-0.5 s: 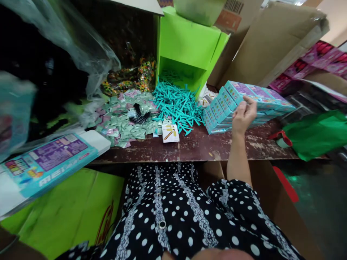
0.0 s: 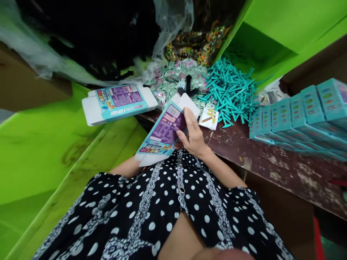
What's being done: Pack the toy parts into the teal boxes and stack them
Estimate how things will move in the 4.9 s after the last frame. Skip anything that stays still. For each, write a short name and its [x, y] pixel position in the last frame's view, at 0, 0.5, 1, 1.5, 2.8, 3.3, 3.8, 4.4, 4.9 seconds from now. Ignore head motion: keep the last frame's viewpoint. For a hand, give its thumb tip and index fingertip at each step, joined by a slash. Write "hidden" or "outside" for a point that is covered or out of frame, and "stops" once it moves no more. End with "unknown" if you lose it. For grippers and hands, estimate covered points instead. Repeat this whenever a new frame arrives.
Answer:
teal toy box: [165, 130] [170, 136] [168, 136] [178, 135] [174, 139] [173, 125] [177, 149] [175, 143] [185, 133]
white pickaxe picture card: [209, 118] [209, 118] [209, 118] [209, 118] [209, 118] [209, 118] [209, 118] [210, 117] [196, 119]
right hand: [179, 131]/[181, 109] [188, 143]/[180, 139] [185, 135]/[179, 131] [195, 119]/[193, 109] [185, 121]/[179, 123] [188, 135]/[191, 113] [193, 144]/[192, 136] [209, 125]/[212, 123] [201, 120]/[201, 124]

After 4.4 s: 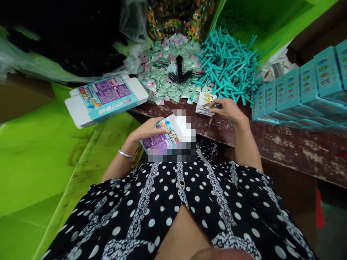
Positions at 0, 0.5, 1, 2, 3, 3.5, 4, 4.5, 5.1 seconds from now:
teal toy box: [167, 137] [175, 125] [163, 129] [168, 125] [167, 124] [172, 117] [171, 120] [173, 113] [173, 114]
white pickaxe picture card: [207, 102] [190, 107] hidden hidden hidden hidden hidden hidden hidden
black pegged toy piece: [179, 71] [179, 71] [179, 71] [179, 71] [180, 70] [178, 89] [173, 89] hidden hidden
teal plastic stick: hidden hidden hidden [218, 93] [199, 85] [199, 82] [182, 99] hidden hidden
left hand: [171, 132]/[166, 128] [179, 117]/[170, 116] [166, 119]/[159, 120] [171, 114]/[165, 115] [168, 111]/[163, 115] [170, 102]/[167, 106] [172, 106]/[166, 109] [168, 105]/[164, 106] [169, 101]/[168, 106]
right hand: [206, 111]/[209, 109] [195, 107]/[196, 112] [226, 101]/[224, 101] [213, 96]/[212, 98] [189, 71]/[197, 75] [186, 86]/[193, 90] [175, 90]/[184, 96] [182, 85]/[185, 92] [191, 28]/[187, 22]

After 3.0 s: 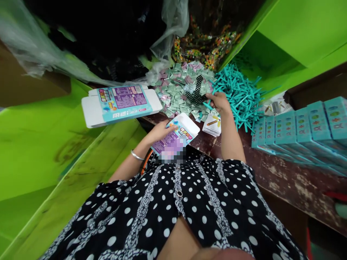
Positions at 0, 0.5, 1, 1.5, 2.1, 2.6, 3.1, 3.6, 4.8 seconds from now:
teal toy box: [175, 137] [181, 132] [179, 134] [183, 129] [182, 129] [181, 130] [184, 128] [194, 133] [197, 148]
black pegged toy piece: [196, 92] [193, 109] [189, 109] hidden hidden hidden hidden hidden hidden
teal plastic stick: [209, 107] [211, 106] [194, 118] hidden hidden hidden hidden hidden hidden
clear bag of colorful beads: hidden hidden hidden hidden hidden [211, 45] [213, 77] [208, 118] hidden
left hand: [178, 126]/[172, 127] [183, 118]/[178, 120] [183, 122]/[177, 123] [181, 121]/[176, 120] [181, 117]/[178, 120] [181, 117]/[178, 121] [184, 117]/[179, 120] [194, 124]/[188, 122] [198, 135]/[194, 119]
right hand: [203, 94]/[209, 99] [199, 107]/[205, 111] [189, 109]/[196, 116] [198, 107]/[198, 113] [209, 60]/[206, 55] [204, 52]/[203, 51] [221, 60]/[223, 64] [200, 114]/[202, 114] [208, 123]/[201, 129]

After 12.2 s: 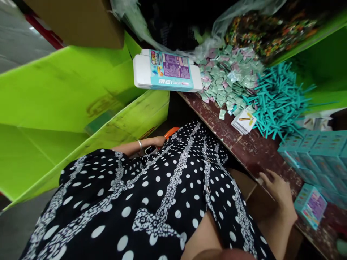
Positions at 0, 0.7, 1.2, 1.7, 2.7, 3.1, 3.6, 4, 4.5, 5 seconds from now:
teal toy box: [168, 71] [169, 74] [190, 101] [223, 143] [220, 134] [226, 140] [224, 136] [219, 139] [221, 112] [208, 140]
left hand: [173, 142]/[169, 142] [178, 90]/[173, 84] unknown
right hand: [260, 172]/[262, 171] [235, 147]/[233, 140] [231, 145]/[275, 115] [233, 165]/[220, 153] [245, 117]/[234, 120] [241, 123]/[238, 126] [239, 121]/[226, 121] [231, 130]/[222, 121] [238, 140]/[238, 123] [236, 137]/[232, 133]

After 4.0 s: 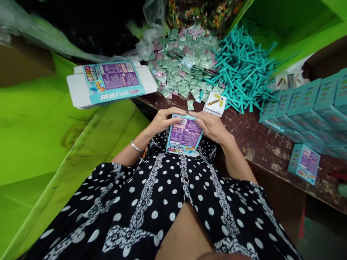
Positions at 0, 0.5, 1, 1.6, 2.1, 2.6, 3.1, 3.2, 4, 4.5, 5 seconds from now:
teal toy box: [185, 134] [178, 104] [174, 138] [168, 133] [171, 122] [162, 125] [172, 123] [174, 121] [176, 123] [174, 124] [180, 117]
white pickaxe picture card: [215, 103] [215, 103] [215, 103] [215, 103] [209, 95] hidden hidden hidden hidden hidden hidden
teal plastic stick: hidden hidden hidden hidden hidden hidden hidden [232, 95] [167, 20] [131, 9] [209, 68]
black pegged toy piece: hidden hidden hidden hidden hidden hidden hidden hidden hidden [118, 30] [196, 93]
left hand: [183, 121]/[185, 116] [151, 90]/[152, 89] [178, 133]/[177, 126] [173, 123]/[170, 123] [172, 112]/[167, 113] [163, 114]/[158, 116] [175, 111]/[170, 112] [178, 110]/[172, 111] [180, 110]/[175, 110] [178, 110]/[175, 110] [176, 100]/[175, 106]
right hand: [194, 120]/[186, 113] [205, 128]/[204, 109] [203, 125]/[201, 121] [217, 112]/[218, 106] [219, 98]/[220, 103] [190, 106]/[190, 100] [189, 99]/[189, 99] [224, 92]/[222, 94] [161, 32]/[162, 36] [134, 30]/[132, 21] [209, 87]/[209, 81]

